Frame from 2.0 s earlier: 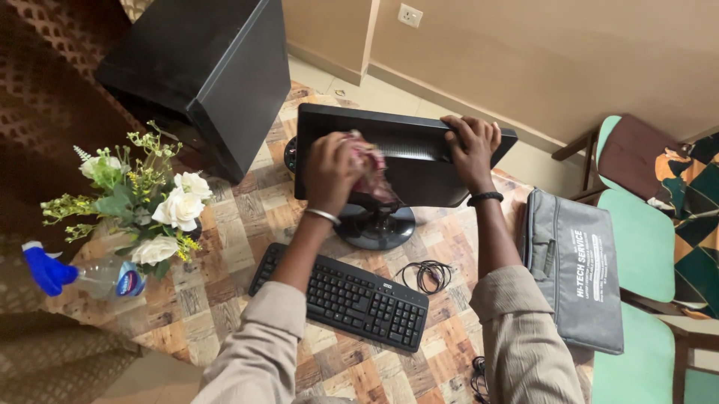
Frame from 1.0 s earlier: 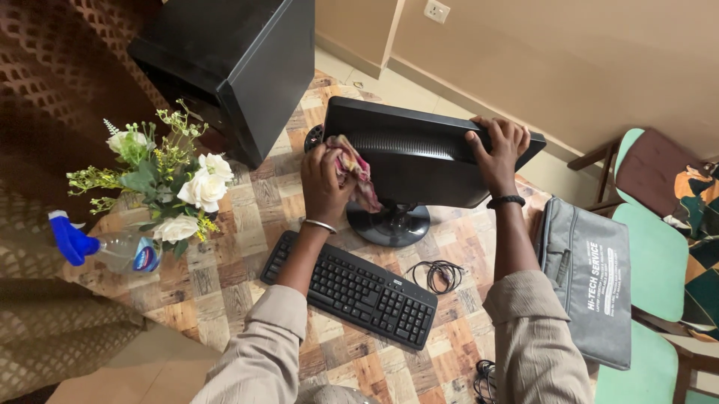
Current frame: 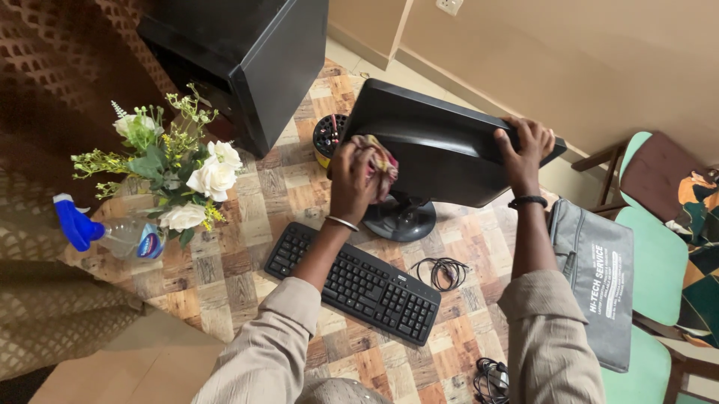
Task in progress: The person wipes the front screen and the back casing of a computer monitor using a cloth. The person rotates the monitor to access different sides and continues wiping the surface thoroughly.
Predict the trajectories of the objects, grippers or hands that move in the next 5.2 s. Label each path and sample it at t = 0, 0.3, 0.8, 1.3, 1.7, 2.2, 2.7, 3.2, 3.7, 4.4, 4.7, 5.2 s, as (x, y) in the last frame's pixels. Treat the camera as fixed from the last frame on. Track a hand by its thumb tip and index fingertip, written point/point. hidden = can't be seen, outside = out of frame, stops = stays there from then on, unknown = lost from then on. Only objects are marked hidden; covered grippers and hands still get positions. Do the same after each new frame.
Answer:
black computer monitor: (440, 148) (442, 147) (444, 141) (440, 140) (442, 144) (441, 147) (442, 143) (440, 142) (444, 138) (438, 158) (431, 171) (427, 174)
pink patterned cloth: (375, 164) (369, 169) (371, 160) (401, 161) (395, 170) (441, 176) (406, 176) (419, 180) (427, 176) (444, 191) (439, 203) (445, 212)
left hand: (379, 171)/(370, 149) (370, 174)/(358, 152) (371, 164)/(360, 141) (403, 169)/(402, 151) (395, 169)/(397, 153) (442, 185)/(447, 171) (404, 181)/(410, 168) (424, 190)/(425, 183) (429, 187)/(433, 180) (439, 204)/(445, 197) (433, 222)/(437, 215) (439, 224)/(450, 209)
right hand: (496, 133)/(507, 122) (497, 132)/(509, 122) (499, 129)/(511, 120) (498, 130)/(511, 118) (497, 131)/(509, 120) (492, 131)/(504, 121) (493, 128)/(506, 117) (497, 130)/(509, 120) (499, 127)/(512, 117) (486, 140)/(500, 127) (476, 161)/(490, 144) (418, 248)/(450, 220)

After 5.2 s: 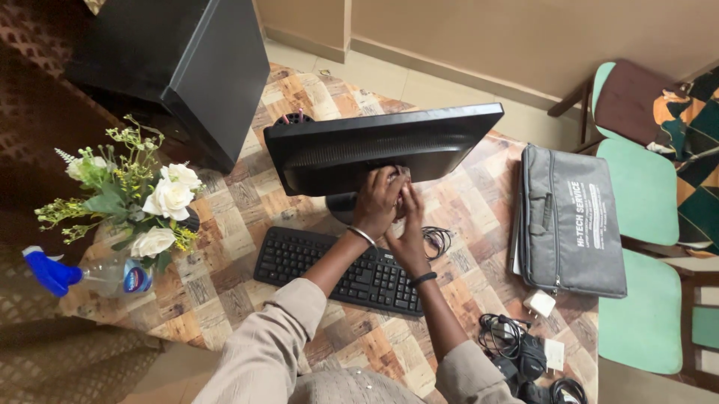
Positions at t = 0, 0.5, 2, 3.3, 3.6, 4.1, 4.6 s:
black computer monitor: (375, 148) (372, 149) (374, 122) (370, 110) stops
pink patterned cloth: (401, 180) (408, 190) (424, 154) (439, 142) (416, 150) (433, 148) (401, 163)
left hand: (398, 193)/(405, 175) (393, 161)/(392, 126) (390, 126)/(390, 68) (389, 112)/(385, 53) stops
right hand: (385, 221)/(407, 187) (407, 202)/(420, 181) (425, 160)/(432, 139) (437, 140)/(448, 129) (416, 156)/(422, 137) (432, 145)/(446, 136) (398, 164)/(410, 154)

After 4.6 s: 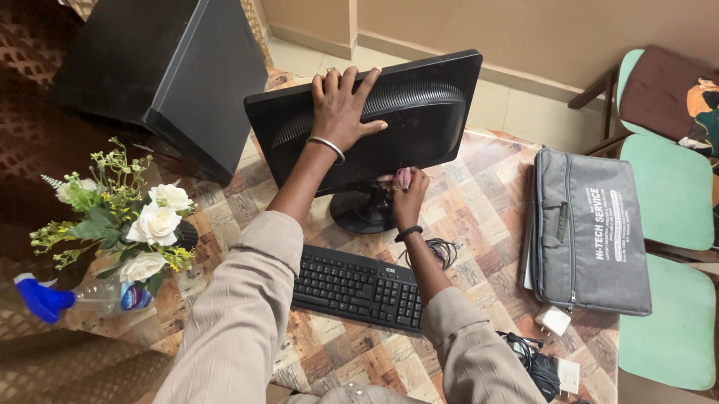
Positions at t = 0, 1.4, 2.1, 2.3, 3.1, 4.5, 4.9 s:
black computer monitor: (365, 125) (366, 133) (367, 135) (365, 135) (367, 137) stops
pink patterned cloth: (402, 178) (380, 207) (367, 218) (366, 219) (357, 217) (396, 209) (393, 209)
left hand: (385, 128)/(375, 67) (386, 134)/(379, 73) (386, 139)/(381, 79) (384, 140)/(377, 80) (386, 141)/(381, 81) (388, 146)/(387, 88) (388, 148)/(387, 90)
right hand: (400, 179)/(412, 169) (377, 231)/(368, 212) (344, 241)/(341, 215) (346, 242)/(346, 215) (334, 237)/(336, 212) (383, 228)/(387, 210) (384, 227)/(389, 201)

